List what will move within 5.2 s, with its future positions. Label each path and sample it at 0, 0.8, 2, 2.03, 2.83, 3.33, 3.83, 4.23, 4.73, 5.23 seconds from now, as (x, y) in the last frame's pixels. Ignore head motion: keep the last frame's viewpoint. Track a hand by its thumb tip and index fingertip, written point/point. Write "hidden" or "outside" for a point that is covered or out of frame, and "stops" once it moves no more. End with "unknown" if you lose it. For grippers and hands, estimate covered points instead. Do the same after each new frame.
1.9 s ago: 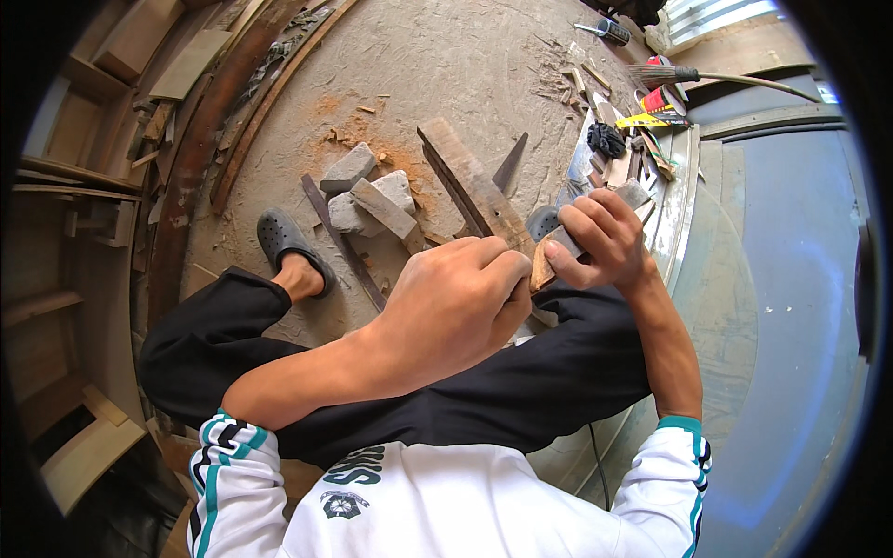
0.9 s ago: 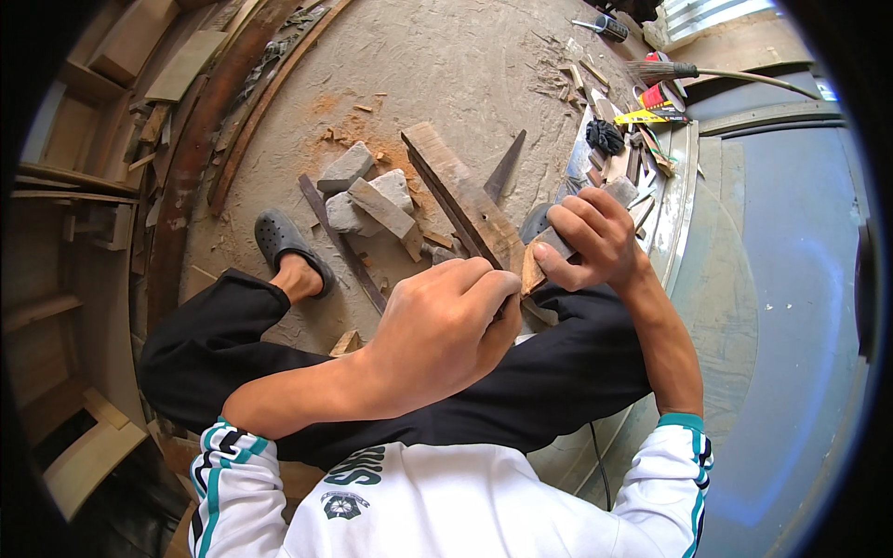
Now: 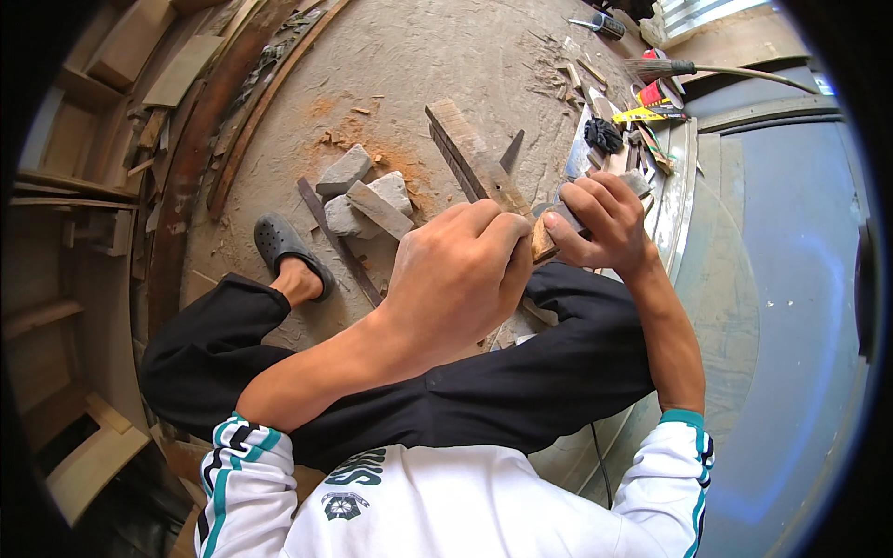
brown wooden strip with mitred end: (477, 160) (511, 148) (468, 233) (468, 234) (480, 210) (439, 227) (459, 216) (489, 240) (473, 292) (463, 279)
L-shaped mitred wooden corner: (467, 181) (530, 218) (497, 299) (498, 299) (508, 232) (516, 206) (512, 208) (529, 268) (519, 367) (506, 352)
short grey wooden strip: (586, 212) (586, 205) (550, 251) (548, 250) hidden hidden hidden (561, 219) (564, 297) (548, 287)
left hand: (518, 245)/(522, 236) (481, 285)/(476, 280) (500, 290)/(511, 226) (501, 290)/(511, 226) (509, 264)/(487, 226) (440, 192)/(451, 251) (439, 206)/(443, 260) (451, 232)/(441, 264) (463, 275)/(432, 260) (449, 245)/(421, 254)
right hand: (539, 274)/(540, 220) (579, 202)/(574, 193) (523, 283)/(535, 225) (521, 285)/(536, 223) (507, 276)/(500, 198) (528, 237)/(510, 189) (524, 248)/(512, 184) (535, 301)/(539, 200) (535, 319)/(540, 284) (525, 316)/(527, 261)

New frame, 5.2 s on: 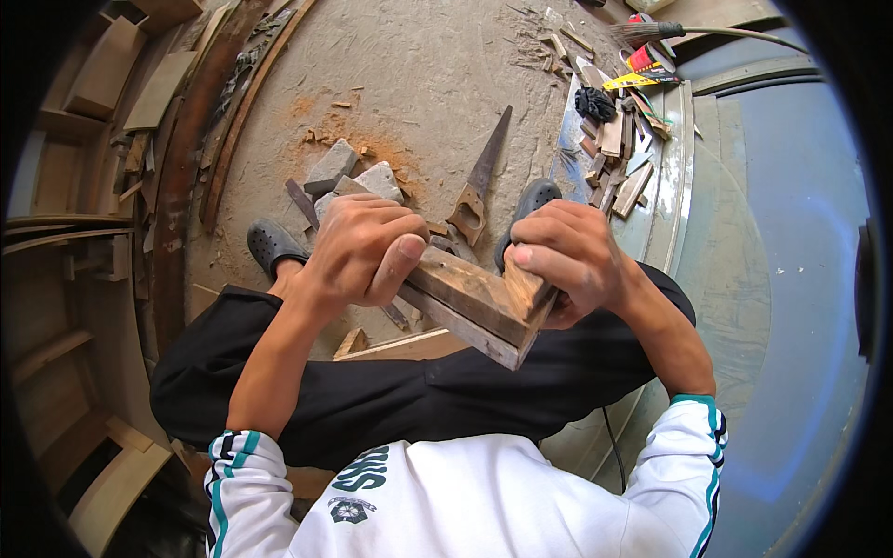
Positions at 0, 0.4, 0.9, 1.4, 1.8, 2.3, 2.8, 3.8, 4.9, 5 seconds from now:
brown wooden strip with mitred end: (444, 273) (442, 233) hidden hidden hidden hidden (425, 244) (378, 211) (332, 245) (333, 242)
L-shaped mitred wooden corner: (495, 347) (478, 264) (465, 180) (473, 177) (456, 173) (459, 209) (457, 271) (484, 188) (457, 175) (463, 165)
short grey wooden strip: (536, 275) (507, 209) hidden hidden hidden (486, 183) (470, 228) (426, 174) (402, 129) (402, 129)
left hand: (425, 239)/(400, 250) (411, 207)/(421, 245) (412, 193)/(434, 245) (438, 213)/(431, 248) (419, 216)/(420, 245) (411, 228)/(417, 219) (440, 288)/(425, 231) (408, 227)/(387, 200) (370, 235)/(340, 225) (366, 232)/(336, 225)
right hand: (516, 305)/(508, 249) (498, 285)/(493, 189) (482, 209)/(470, 179) (483, 195)/(472, 192) (466, 196)/(460, 177) (473, 250)/(462, 172) (479, 252)/(449, 219) (468, 152)/(479, 149) (476, 151)/(460, 162) (475, 153)/(458, 166)

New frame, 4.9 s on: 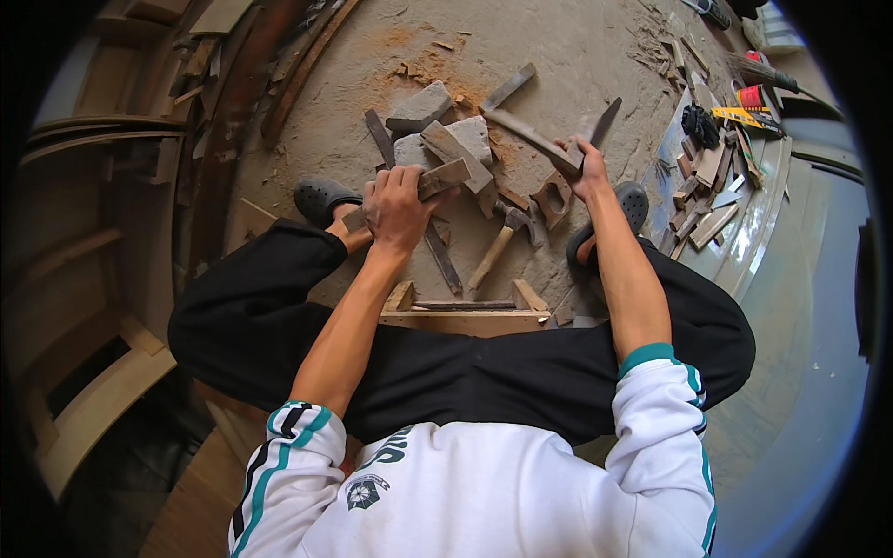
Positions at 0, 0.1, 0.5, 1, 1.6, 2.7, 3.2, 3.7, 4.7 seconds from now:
brown wooden strip with mitred end: (412, 193) (413, 189) (384, 194) (369, 192) (380, 157) (364, 158) (435, 148) (433, 141) (425, 148)
long dark metal straightedge: (426, 227) (426, 227) (426, 227) (406, 190) (411, 197) (389, 109) (528, 114) (479, 101) (451, 121)
thick pale wooden block: (458, 156) (458, 156) (458, 156) (458, 156) (458, 156) (400, 174) (411, 220) stops
left hand: (455, 192)/(425, 173) (453, 188)/(420, 172) (423, 167)/(392, 189) (372, 166)/(375, 192) (381, 148)/(374, 161) (358, 158)/(358, 169) (450, 155)/(430, 142) (452, 151)/(448, 129) (466, 148)/(420, 114)
right hand: (580, 135)/(560, 139) (578, 136)/(556, 143) (455, 237)/(465, 247) (430, 247)/(445, 233) (430, 232)/(443, 223) (415, 193)/(434, 177) (494, 173)/(512, 184) (492, 178)/(501, 183) (500, 177)/(498, 151)

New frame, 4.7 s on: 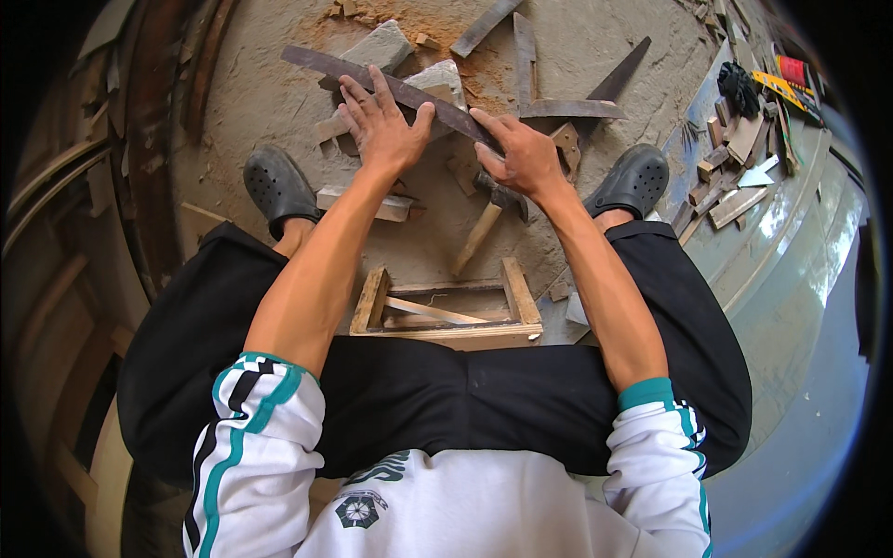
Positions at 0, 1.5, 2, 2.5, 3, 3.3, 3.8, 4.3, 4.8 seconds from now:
long dark metal straightedge: (402, 92) (400, 95) (404, 98) (405, 96) (408, 97) (433, 109) (433, 107) (427, 105) (425, 107)
small dark pencil: hidden hidden hidden hidden hidden hidden hidden (410, 191) (458, 187)
right hand: (482, 148)/(478, 113) (484, 152)/(474, 114) (485, 151)/(473, 113) (482, 151)/(473, 113) (481, 147)/(477, 109) (462, 221)/(477, 213) (446, 199)/(447, 194) (419, 201)/(416, 195) (458, 193)/(451, 177)

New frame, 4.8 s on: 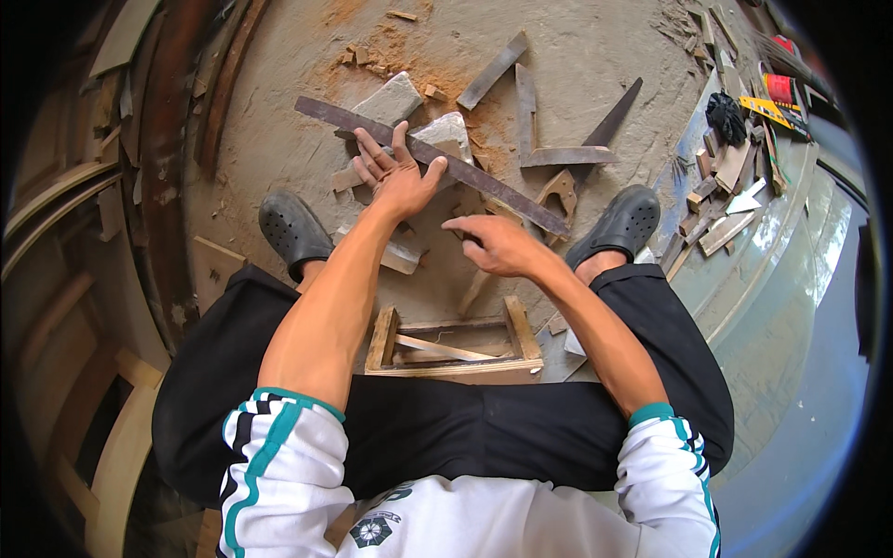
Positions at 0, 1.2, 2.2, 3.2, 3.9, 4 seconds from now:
small dark pencil: (465, 236) (445, 153) (447, 151) (499, 210) (487, 166) (486, 166)
right hand: (465, 242)/(458, 226) (450, 157)/(451, 153) (451, 156)/(453, 153) (493, 203)/(496, 197) (482, 166)/(483, 155) (482, 167)/(483, 156)

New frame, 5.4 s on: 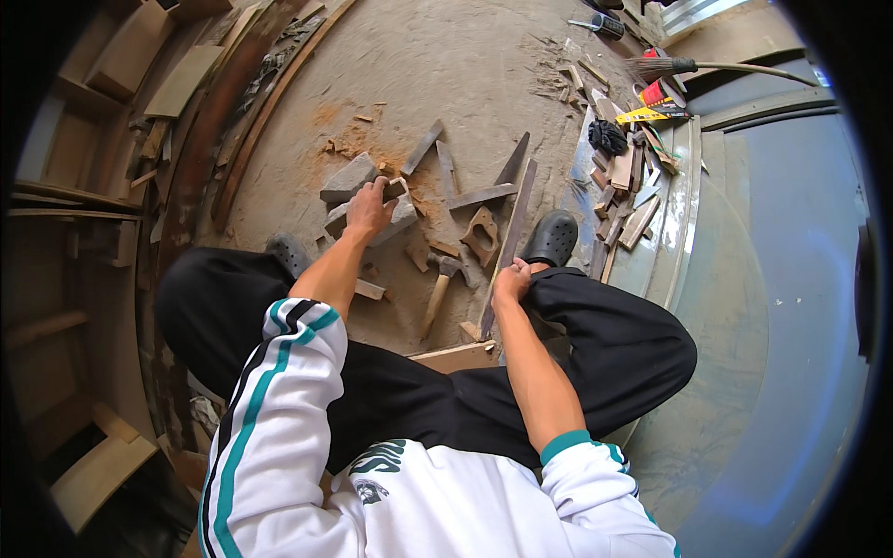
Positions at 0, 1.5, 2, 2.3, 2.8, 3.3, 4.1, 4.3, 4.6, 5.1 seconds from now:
brown wooden strip with mitred end: (371, 206) (379, 236) (379, 238) (374, 223) (384, 221) (397, 215) (417, 247) (417, 248) (406, 245) (376, 228)
long dark metal straightedge: (509, 248) (495, 248) (489, 246) (487, 244) (489, 246) (488, 247) (489, 249) (487, 247) (488, 248) (497, 257)
left hand: (396, 201)/(384, 185) (411, 195)/(390, 193) (408, 193)/(390, 193) (400, 216)/(386, 203) (410, 221)/(401, 191) (426, 214)/(412, 204) (413, 198)/(448, 196) (413, 195)/(453, 194) (412, 192)/(424, 199) (405, 227)/(397, 210)
right hand: (515, 266)/(512, 260) (489, 271)/(487, 268) (488, 269)/(489, 266) (476, 266)/(477, 262) (470, 275)/(469, 278) (476, 265)/(478, 274) (465, 269)/(469, 272) (464, 264)/(466, 271) (466, 270)/(467, 277) (478, 287)/(477, 289)

